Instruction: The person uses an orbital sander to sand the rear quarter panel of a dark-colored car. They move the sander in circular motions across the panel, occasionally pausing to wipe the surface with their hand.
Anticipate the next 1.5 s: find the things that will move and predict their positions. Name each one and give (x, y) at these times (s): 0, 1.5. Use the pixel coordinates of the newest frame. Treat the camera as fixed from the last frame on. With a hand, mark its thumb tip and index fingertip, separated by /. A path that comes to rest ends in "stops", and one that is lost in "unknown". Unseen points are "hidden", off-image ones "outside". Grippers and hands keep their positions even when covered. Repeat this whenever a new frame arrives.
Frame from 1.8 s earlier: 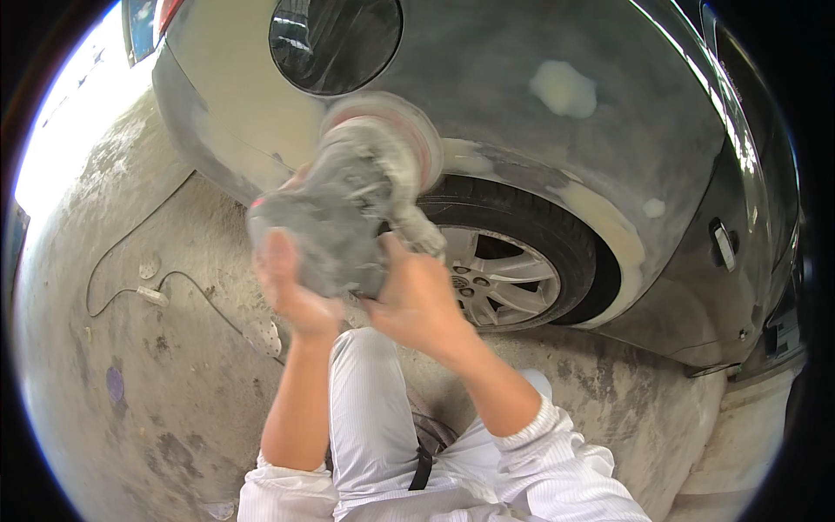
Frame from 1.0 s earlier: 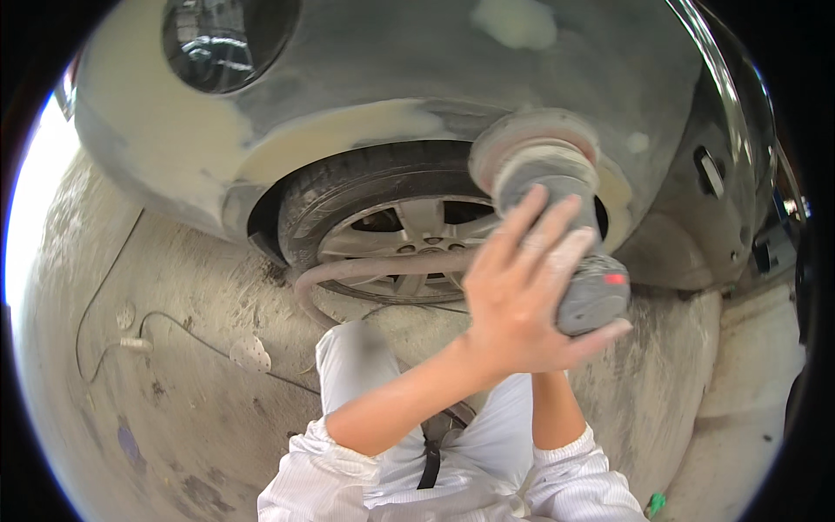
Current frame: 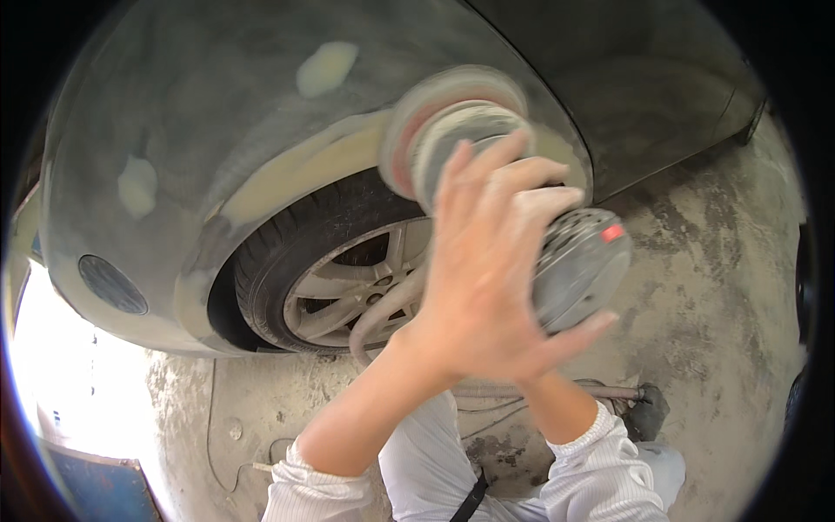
gray orbital sander with hose: (515, 209) (536, 235)
left hand: (582, 312)/(575, 195) (636, 239)/(638, 132)
right hand: (459, 332)/(482, 283) (508, 288)/(515, 259)

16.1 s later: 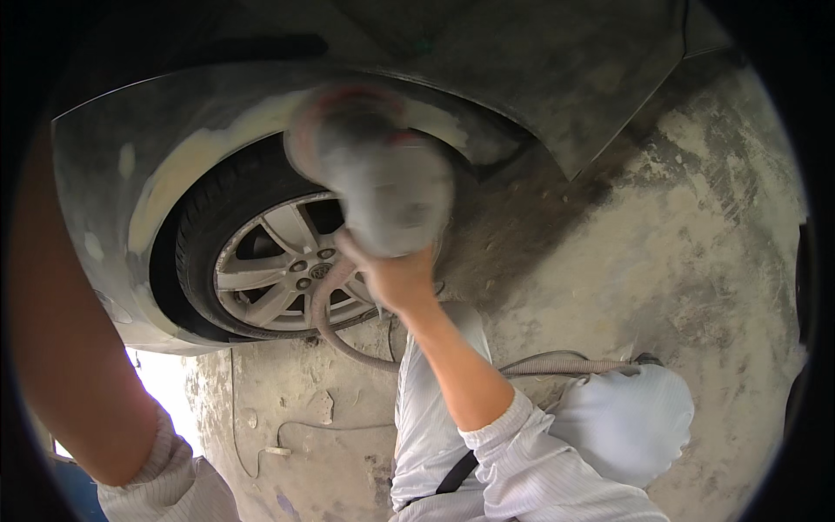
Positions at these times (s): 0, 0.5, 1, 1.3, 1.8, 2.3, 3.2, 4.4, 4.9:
gray orbital sander with hose: (376, 176) (255, 208) (213, 245) (334, 193) (146, 295) (174, 190) (135, 314) (132, 282) (505, 143)
black rear car door: hidden hidden (406, 19) outside stops
right hand: (337, 234)/(351, 216) (274, 274)/(283, 232) (230, 316)/(246, 284) (293, 268)/(302, 238) (197, 343)/(194, 302) (223, 285)/(239, 237) (173, 352)/(168, 322) (180, 319)/(176, 278) (483, 253)/(500, 220)

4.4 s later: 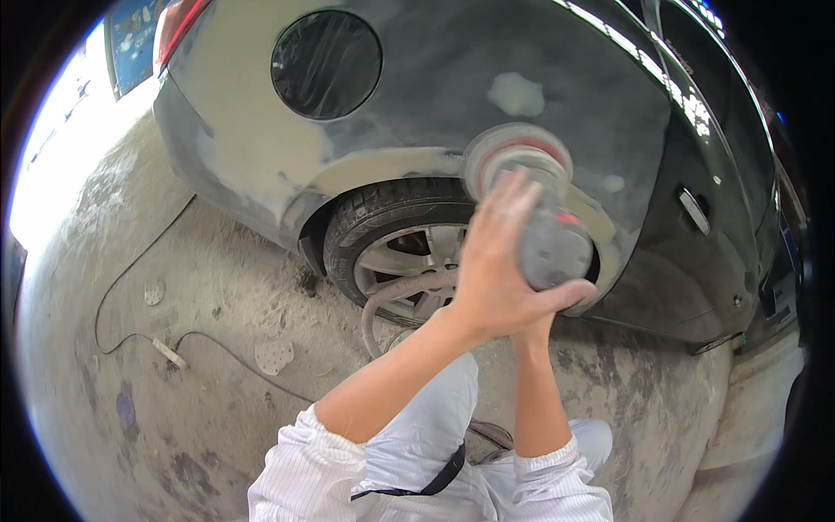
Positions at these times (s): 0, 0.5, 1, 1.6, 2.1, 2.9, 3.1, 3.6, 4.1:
gray orbital sander with hose: (538, 211) (632, 348) (605, 356) (588, 357) (584, 373) (569, 356) (569, 353) (573, 362) (571, 354)
left hand: (568, 288)/(525, 186) (452, 148)/(382, 124) (303, 97)/(251, 120) (304, 115)/(255, 117) outside (591, 54)/outside (619, 180)/(625, 113) (511, 135)/(465, 57) (531, 95)/(481, 21)
right hand: (503, 268)/(520, 240) (596, 368)/(607, 362) (588, 384)/(604, 375) (576, 391)/(596, 382) (571, 409)/(590, 399) (562, 391)/(576, 384) (564, 386)/(571, 382) (567, 397)/(572, 393) (564, 385)/(570, 383)

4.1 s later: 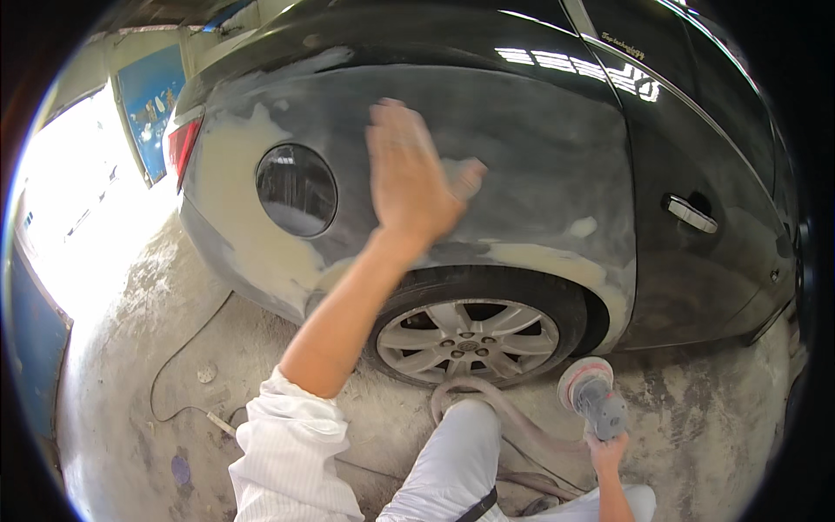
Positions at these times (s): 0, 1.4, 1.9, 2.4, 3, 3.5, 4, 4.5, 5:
gray orbital sander with hose: (595, 397) (555, 307) (435, 276) (379, 279) (426, 234) (395, 265) (443, 202) (518, 201) (556, 254)
left hand: (473, 169)/(404, 114) (392, 268)/(363, 215) (366, 270)/(358, 221) (337, 238)/(328, 195) stops
right hand: (591, 430)/(597, 426) (538, 368)/(572, 336) (430, 337)/(452, 316) (362, 306)/(403, 281) (374, 290)/(425, 266) (373, 289)/(427, 266) (404, 251)/(457, 233) (468, 254)/(518, 243) (506, 289)/(540, 288)

